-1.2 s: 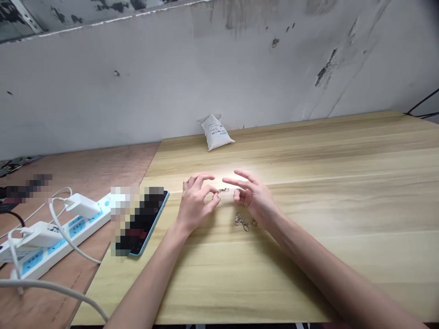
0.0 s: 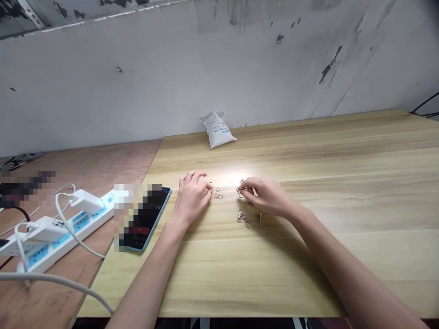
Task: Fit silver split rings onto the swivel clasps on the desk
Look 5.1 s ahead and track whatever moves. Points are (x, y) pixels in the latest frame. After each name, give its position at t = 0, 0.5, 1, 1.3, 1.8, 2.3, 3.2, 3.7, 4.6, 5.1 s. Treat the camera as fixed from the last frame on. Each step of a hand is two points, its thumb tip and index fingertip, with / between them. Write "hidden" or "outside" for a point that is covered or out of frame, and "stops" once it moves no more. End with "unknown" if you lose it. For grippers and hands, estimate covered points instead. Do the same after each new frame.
silver swivel clasp: (226, 193) (227, 194) (234, 204) stops
silver swivel clasp: (239, 190) (240, 191) (234, 191) (229, 194) (230, 196) (228, 188) (226, 190) (225, 193) (225, 192) (242, 202)
silver split ring: hidden hidden hidden hidden hidden (225, 187) (222, 189) (223, 190) (216, 184) (211, 187)
left hand: (209, 190)/(211, 192) (222, 196)/(224, 195) (231, 203)/(239, 198) (226, 191)/(228, 189) (227, 193)/(230, 193) (222, 190)/(225, 191) (218, 188)/(221, 189) (221, 189)/(223, 190) (213, 185)/(215, 186) (210, 193)/(211, 195)
right hand: (244, 192)/(242, 197) (247, 189)/(242, 192) (237, 187)/(236, 191) (231, 188)/(228, 193) (230, 188)/(226, 193) (231, 191)/(231, 196) (228, 193)/(230, 192) (224, 194)/(220, 196) (228, 194)/(224, 196) (241, 193)/(247, 201)

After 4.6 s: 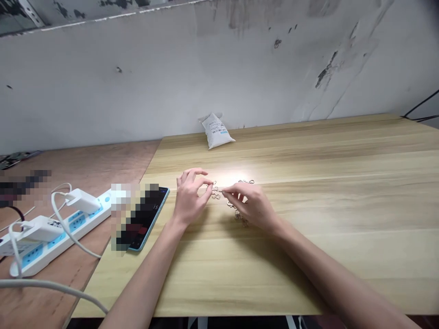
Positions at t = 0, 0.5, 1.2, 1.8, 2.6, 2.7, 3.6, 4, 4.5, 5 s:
silver swivel clasp: (230, 205) (230, 205) (238, 211) (239, 209) (239, 209) (239, 209) hidden hidden hidden hidden
silver swivel clasp: (223, 192) (239, 202) hidden hidden hidden hidden hidden hidden hidden hidden
silver swivel clasp: hidden hidden (241, 186) (241, 183) (247, 172) (244, 176) (230, 192) (231, 199) (230, 198) (229, 197)
left hand: (211, 186)/(213, 186) (208, 194)/(209, 195) (236, 210)/(240, 209) (221, 194)/(224, 183) (214, 186)/(216, 180) (219, 188)/(222, 182) (224, 192)/(231, 192) (225, 191)/(232, 192) (226, 193)/(230, 194) (224, 193)/(227, 195)
right hand: (226, 194)/(222, 197) (239, 193)/(245, 202) (242, 190)/(244, 192) (245, 182)/(245, 184) (250, 169)/(249, 173) (245, 173)/(244, 177) (228, 195)/(232, 205) (232, 192)/(241, 203) (230, 192)/(240, 202) (231, 188)/(233, 199)

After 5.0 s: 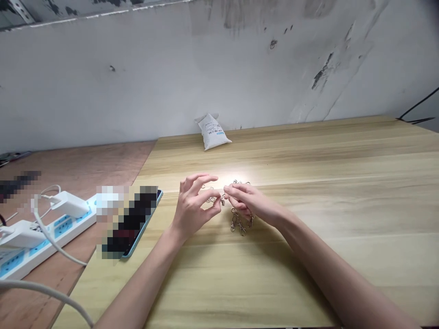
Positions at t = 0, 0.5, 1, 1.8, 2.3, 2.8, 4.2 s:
silver swivel clasp: (223, 199) (221, 190) (217, 194) (224, 208) stops
silver swivel clasp: hidden hidden hidden (237, 183) (234, 188) (227, 190) (223, 189)
silver split ring: (221, 196) (216, 191) (214, 193) (211, 190) hidden hidden hidden
left hand: (218, 195)/(222, 197) (213, 193)/(215, 195) (213, 194)/(214, 197) (208, 191)/(209, 193) (228, 208)/(231, 209) (220, 201)/(224, 203) (220, 187)/(223, 191)
right hand: (224, 190)/(228, 202) (228, 190)/(223, 192) (222, 200)/(214, 205) (241, 185)/(241, 184) (239, 187)/(237, 189) (230, 189)/(230, 190) (224, 189)/(224, 197)

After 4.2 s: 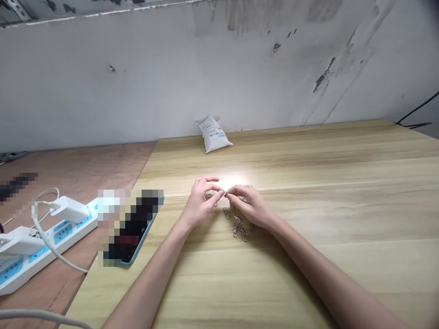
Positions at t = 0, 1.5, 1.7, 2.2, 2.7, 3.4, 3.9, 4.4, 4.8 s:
silver swivel clasp: (226, 213) (226, 213) (226, 213) (226, 213) (226, 213) (226, 213) (226, 213) (229, 212) (235, 215)
silver swivel clasp: (225, 194) (230, 198) (228, 201) (233, 196) (233, 197) (229, 192) (233, 203) hidden hidden
silver split ring: hidden hidden hidden (231, 195) (231, 196) (225, 193) (211, 194) hidden hidden
left hand: (223, 192)/(225, 196) (225, 196)/(230, 199) (225, 197)/(228, 199) (227, 196)/(231, 198) (227, 197)/(234, 198) (221, 194)/(223, 196) (208, 196)/(209, 198) (225, 210)/(223, 209) (235, 216)/(235, 214)
right hand: (227, 195)/(227, 202) (229, 194)/(232, 206) (227, 199)/(230, 210) (233, 190)/(238, 203) (230, 194)/(242, 208) (232, 192)/(228, 195) (237, 201)/(228, 201) (257, 188)/(249, 189) (248, 190)/(242, 190)

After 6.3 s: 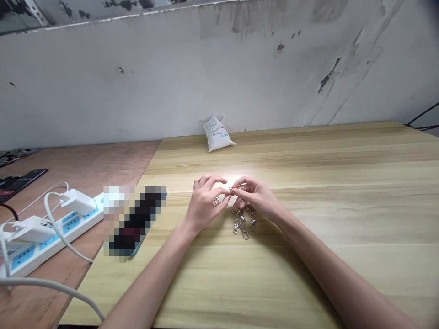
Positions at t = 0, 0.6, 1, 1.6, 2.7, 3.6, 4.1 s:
silver swivel clasp: (231, 191) (228, 190) (227, 194) (228, 191) (231, 208) hidden hidden
silver swivel clasp: hidden hidden hidden hidden hidden (242, 194) (230, 193)
silver split ring: hidden (225, 191) (225, 192) (226, 191) (215, 193) (215, 196) hidden
left hand: (230, 194)/(231, 195) (223, 191)/(224, 192) (224, 191)/(225, 192) (223, 193)/(225, 195) (212, 192)/(212, 194) (214, 194)/(216, 195) (227, 194)/(229, 193)
right hand: (230, 190)/(234, 190) (231, 192)/(230, 191) (228, 196)/(227, 194) (233, 192)/(229, 194) (233, 204)/(229, 207) (252, 195)/(247, 198) (233, 190)/(230, 189)

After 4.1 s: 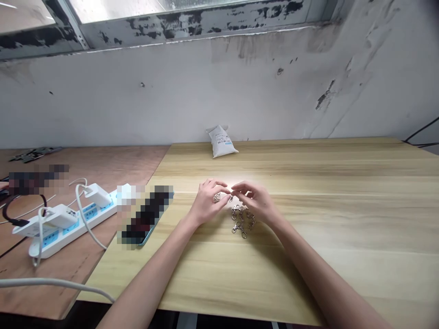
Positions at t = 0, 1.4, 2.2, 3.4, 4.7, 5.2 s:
right hand: (234, 192)/(231, 191) (231, 196)/(227, 197) (233, 196)/(227, 198) (229, 200)/(226, 194) (228, 194)/(229, 202) (231, 193)/(233, 202)

